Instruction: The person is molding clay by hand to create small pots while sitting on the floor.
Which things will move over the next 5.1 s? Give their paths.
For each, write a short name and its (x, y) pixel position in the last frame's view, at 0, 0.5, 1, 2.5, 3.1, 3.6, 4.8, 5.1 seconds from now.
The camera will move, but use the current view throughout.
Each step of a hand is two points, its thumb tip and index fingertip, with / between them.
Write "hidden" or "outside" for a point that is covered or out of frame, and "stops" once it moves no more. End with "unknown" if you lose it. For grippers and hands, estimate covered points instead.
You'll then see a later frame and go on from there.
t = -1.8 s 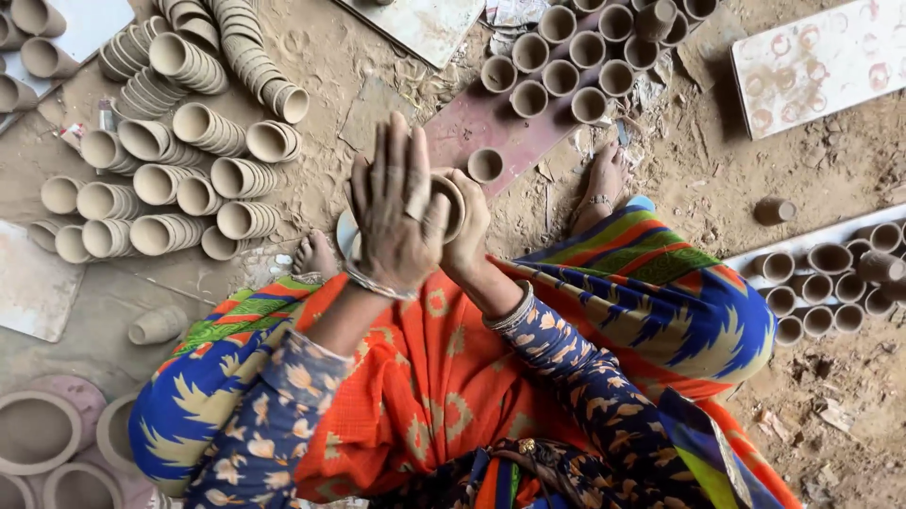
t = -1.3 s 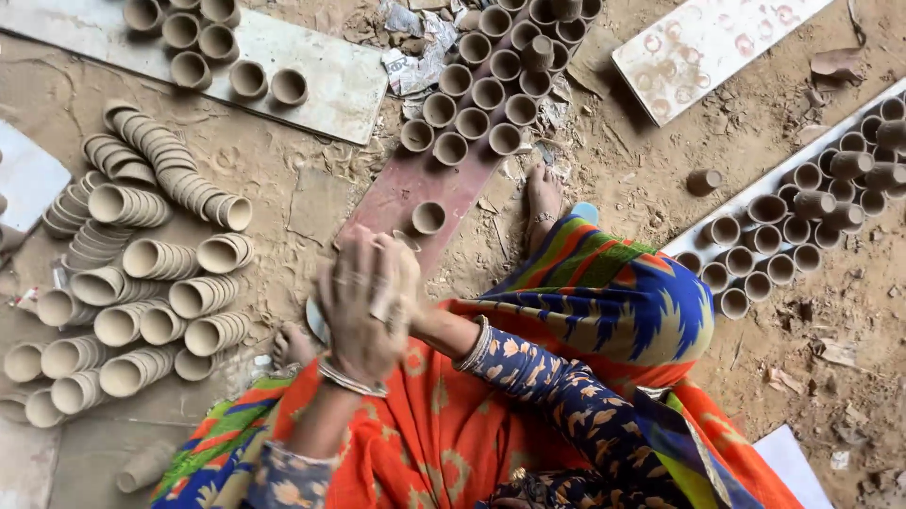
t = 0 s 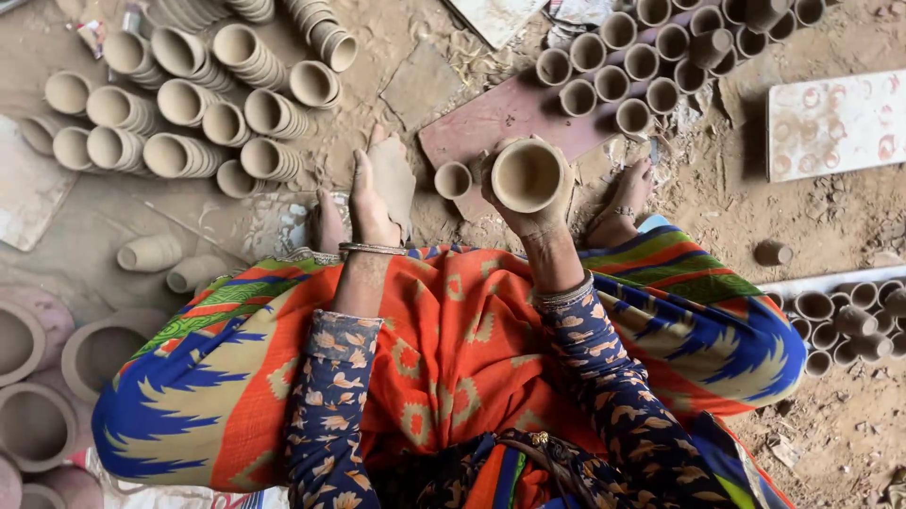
small patterned clay cup: (527, 175) (470, 166) (473, 192) (480, 195) (463, 203) (474, 196) (478, 170) (482, 177)
piece of sandpaper: (392, 181) (424, 192) (440, 197) (462, 206) (410, 191) (408, 190) (417, 185) (414, 185)
left hand: (355, 154)/(383, 124) (382, 171)/(417, 137) (406, 178)/(441, 147) (465, 209)/(452, 169) (412, 211)/(433, 167) (392, 193)/(416, 165) (396, 185)/(428, 145) (402, 189)/(425, 148)
right hand: (526, 153)/(508, 155) (505, 143)/(464, 135) (495, 181)/(487, 169) (487, 216)/(480, 210) (483, 224)/(471, 215) (491, 223)/(481, 204) (498, 187)/(485, 162) (504, 177)/(489, 161)

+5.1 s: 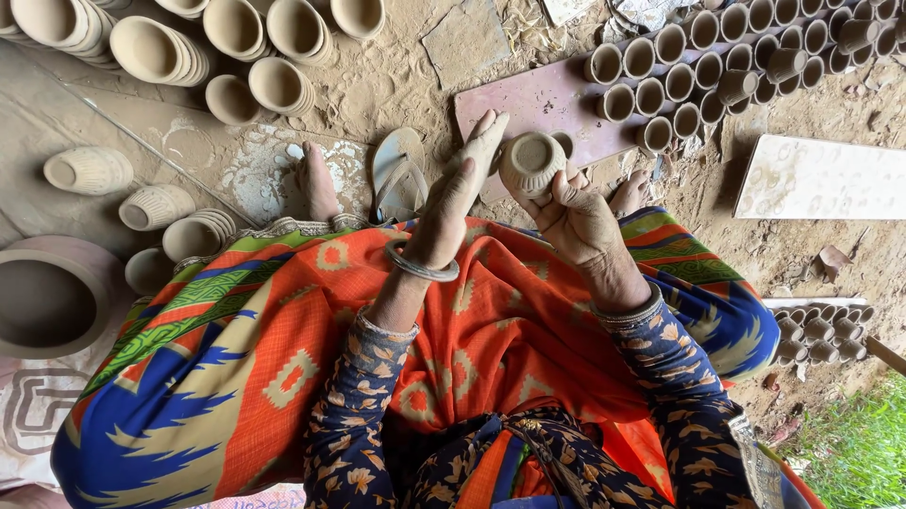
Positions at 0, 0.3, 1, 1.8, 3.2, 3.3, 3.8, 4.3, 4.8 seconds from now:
small patterned clay cup: (532, 164) (542, 168) (538, 175) (547, 163) (531, 169) (543, 159) (543, 152) (528, 163) (514, 177)
piece of sandpaper: (478, 158) (524, 193) hidden hidden (495, 137) (500, 147) (497, 146) stops
left hand: (471, 161)/(496, 118) (539, 187)/(526, 133) (535, 187)/(522, 138) (524, 202)/(518, 132) (474, 144)/(505, 102) (484, 151)/(514, 113) (493, 176)/(498, 109) (519, 191)/(492, 131) (460, 136)/(503, 111)
right hand: (562, 171)/(540, 147) (540, 185)/(528, 164) (536, 188)/(527, 177) (585, 170)/(557, 145) (573, 164)/(553, 145) (565, 173)/(553, 140) (546, 188)/(546, 154) (523, 197)/(524, 179) (511, 216)/(513, 184)

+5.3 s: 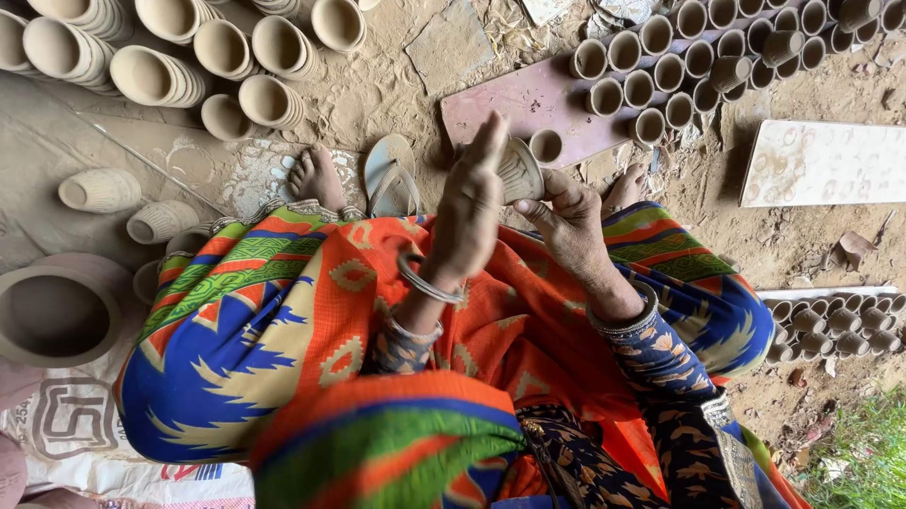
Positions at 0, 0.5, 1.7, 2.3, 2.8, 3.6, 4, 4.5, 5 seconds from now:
small patterned clay cup: (518, 173) hidden (636, 134) (675, 93) stops
small patterned clay cup: (545, 146) (545, 146) (545, 146) (556, 134) (564, 139) (561, 120) (612, 120) (568, 107) (557, 119)
piece of sandpaper: (504, 168) (521, 189) (418, 102) (467, 140) (431, 130) (474, 123) (567, 62) (516, 99) (550, 128)
left hand: (491, 171)/(496, 115) (538, 201)/(526, 148) (425, 111)/(406, 54) (452, 125)/(511, 130) (471, 130)/(505, 109) (454, 116)/(461, 58) (577, 72)/(609, 11) (566, 156)/(565, 139) (580, 142)/(573, 145)
right hand: (518, 205)/(516, 182) (528, 210)/(525, 184) (604, 169)/(649, 114) (542, 155)/(541, 113) (609, 118)/(553, 106) (604, 71)/(553, 80) (612, 57)/(571, 104) (575, 85)/(585, 55) (592, 74)/(547, 86)

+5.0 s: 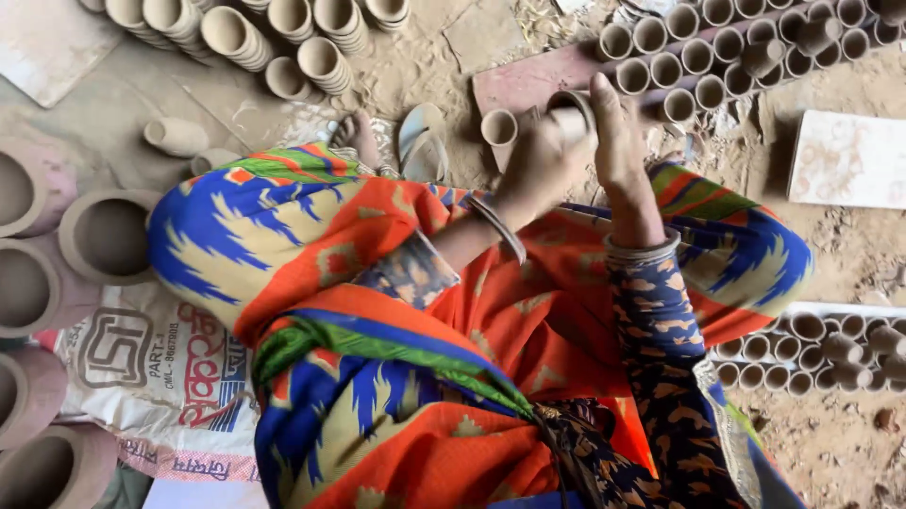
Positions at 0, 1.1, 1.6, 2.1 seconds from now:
small patterned clay cup: (571, 117) (575, 113) (575, 124) (555, 60)
piece of sandpaper: (565, 127) (515, 83) outside (225, 50)
left hand: (593, 137)/(588, 143) (538, 145)/(539, 129) (426, 30)/(454, 0) (301, 80)/(300, 42)
right hand: (602, 75)/(563, 91) (607, 84)/(567, 101) (620, 74)/(556, 100) (544, 63)/(569, 9)

